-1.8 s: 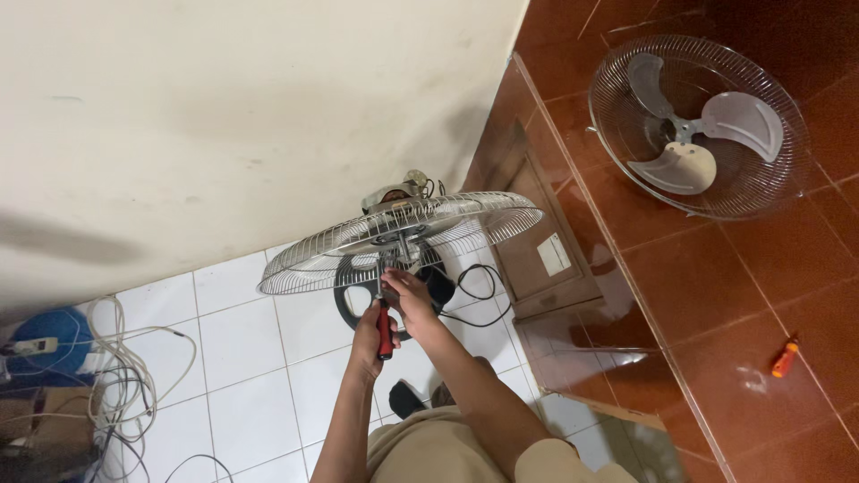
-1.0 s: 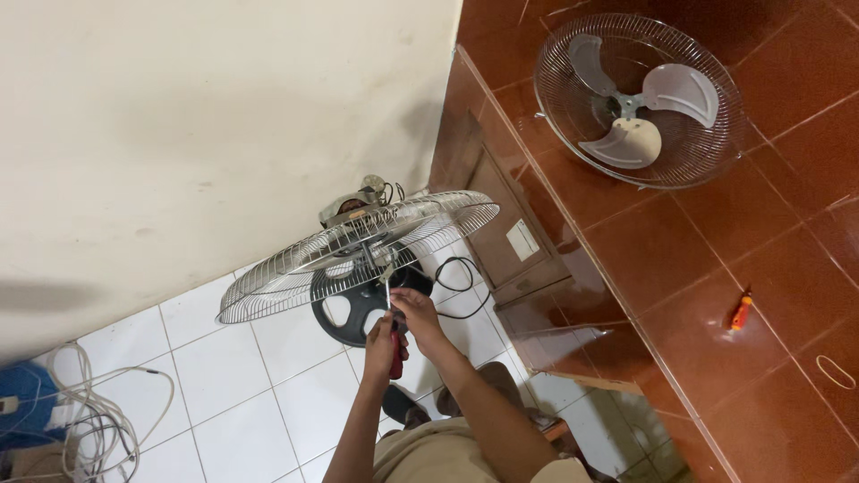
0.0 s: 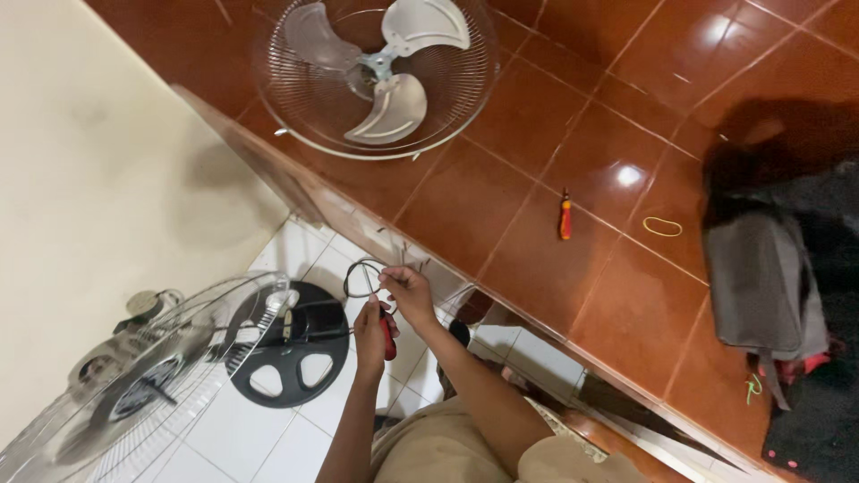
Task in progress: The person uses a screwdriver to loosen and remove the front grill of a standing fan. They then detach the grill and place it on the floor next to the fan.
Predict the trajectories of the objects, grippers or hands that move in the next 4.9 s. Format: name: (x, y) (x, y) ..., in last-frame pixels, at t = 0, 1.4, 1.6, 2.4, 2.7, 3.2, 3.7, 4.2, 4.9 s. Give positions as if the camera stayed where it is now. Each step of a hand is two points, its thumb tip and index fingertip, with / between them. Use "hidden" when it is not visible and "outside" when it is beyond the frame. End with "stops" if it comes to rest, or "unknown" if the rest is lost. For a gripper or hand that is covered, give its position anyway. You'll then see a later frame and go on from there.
red and black handled screwdriver: (384, 326) (461, 243) (461, 245) (377, 340) (304, 387) (261, 432) (281, 388) (287, 370) (251, 384)
small metal screw: (381, 274) (495, 200) (498, 198) (515, 208) stops
left hand: (371, 298)/(388, 310) (462, 214)/(470, 233) (460, 216)/(469, 234) (362, 313)/(378, 320) (281, 367)/(298, 368) (235, 423)/(257, 412) (254, 382)/(273, 374) (262, 368)/(275, 361) (176, 376)/(188, 366)
right hand: (383, 278)/(383, 274) (490, 205)/(496, 197) (492, 206)/(502, 195) (376, 311)/(377, 308) (294, 368)/(290, 365) (256, 413)/(269, 433) (284, 388)/(298, 394) (287, 378)/(298, 379) (241, 394)/(260, 396)

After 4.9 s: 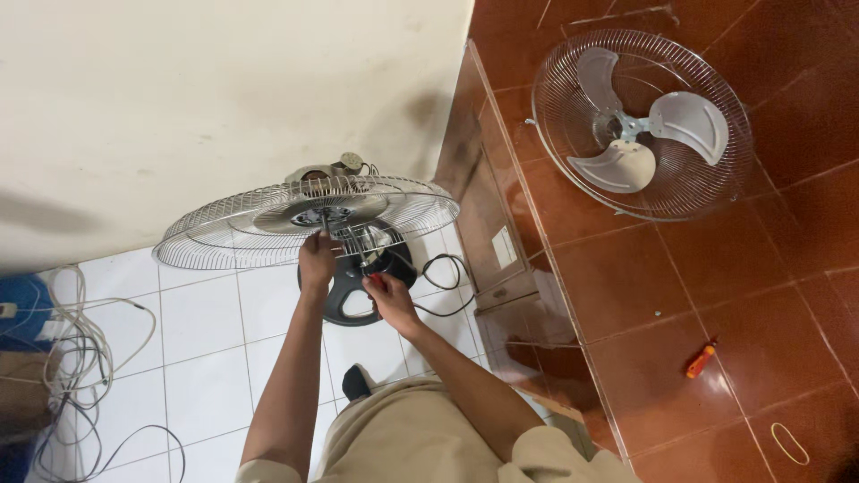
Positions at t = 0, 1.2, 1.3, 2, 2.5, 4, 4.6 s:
red and black handled screwdriver: (373, 279) (370, 279) (368, 278) (361, 277) (357, 275) (355, 280) (355, 273)
left hand: (324, 232)/(332, 232) (331, 260)/(346, 263) (335, 269)/(345, 272) (334, 255)/(344, 258) (338, 251)/(346, 252) (347, 246)/(349, 240) (344, 244)/(347, 241)
right hand: (364, 280)/(370, 292) (364, 285)/(369, 295) (364, 286)/(371, 297) (354, 278)/(358, 288) (352, 276)/(357, 289) (359, 267)/(348, 286) (355, 266)/(347, 287)

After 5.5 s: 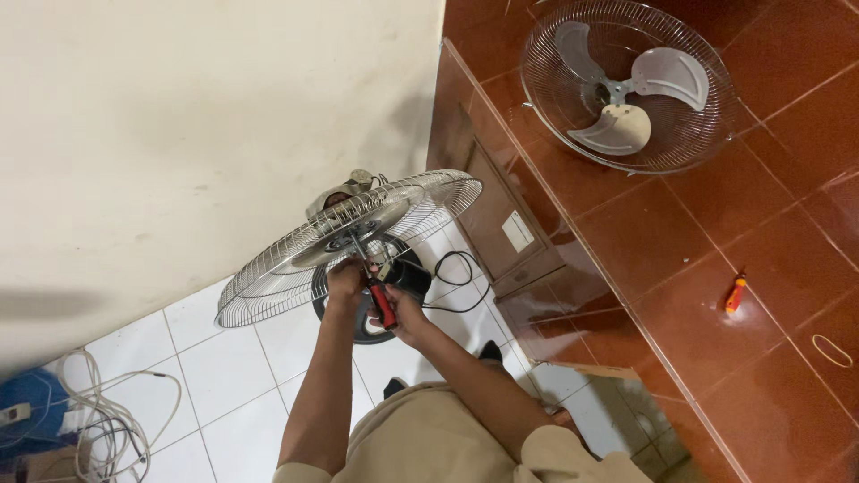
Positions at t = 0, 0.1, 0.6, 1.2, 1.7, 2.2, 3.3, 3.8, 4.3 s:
left hand: (358, 265)/(364, 257) (358, 261)/(363, 255) (360, 257)/(364, 257) (370, 267)/(367, 266) (368, 271)/(371, 270) (366, 272)/(369, 269) (365, 274)/(372, 277) stops

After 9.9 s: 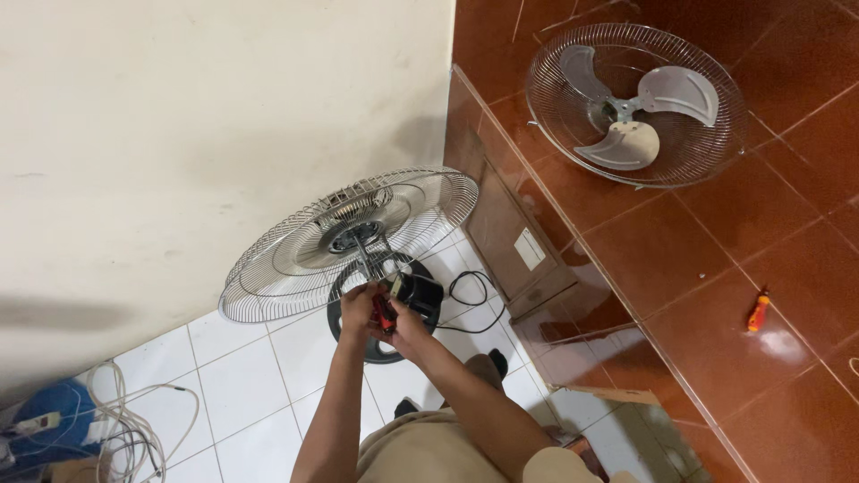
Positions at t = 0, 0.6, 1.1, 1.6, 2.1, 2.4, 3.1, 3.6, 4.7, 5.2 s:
right hand: (395, 299)/(380, 300) (382, 312)/(380, 310) (379, 308)/(379, 309) (387, 303)/(380, 306) (391, 297)/(386, 300) (388, 302)/(379, 303) (391, 299)/(382, 305) (394, 301)/(385, 308) (398, 296)/(388, 305) (391, 300)/(388, 308)

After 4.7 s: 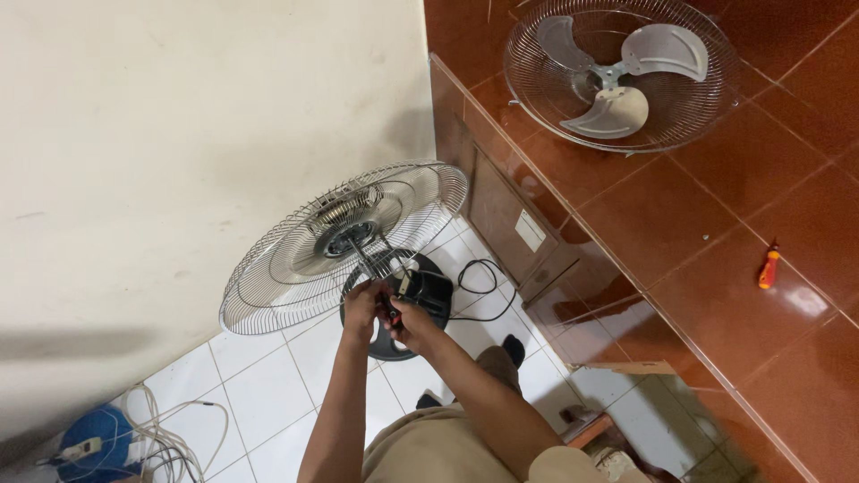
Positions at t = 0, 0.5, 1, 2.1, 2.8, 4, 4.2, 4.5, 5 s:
left hand: (377, 282)/(384, 285) (378, 285)/(372, 282) (371, 290)/(373, 287) (368, 292)/(370, 289) (372, 290)/(372, 289) (370, 288)/(368, 286) (367, 288)/(375, 291) (366, 288)/(376, 291) (374, 289)/(363, 288)

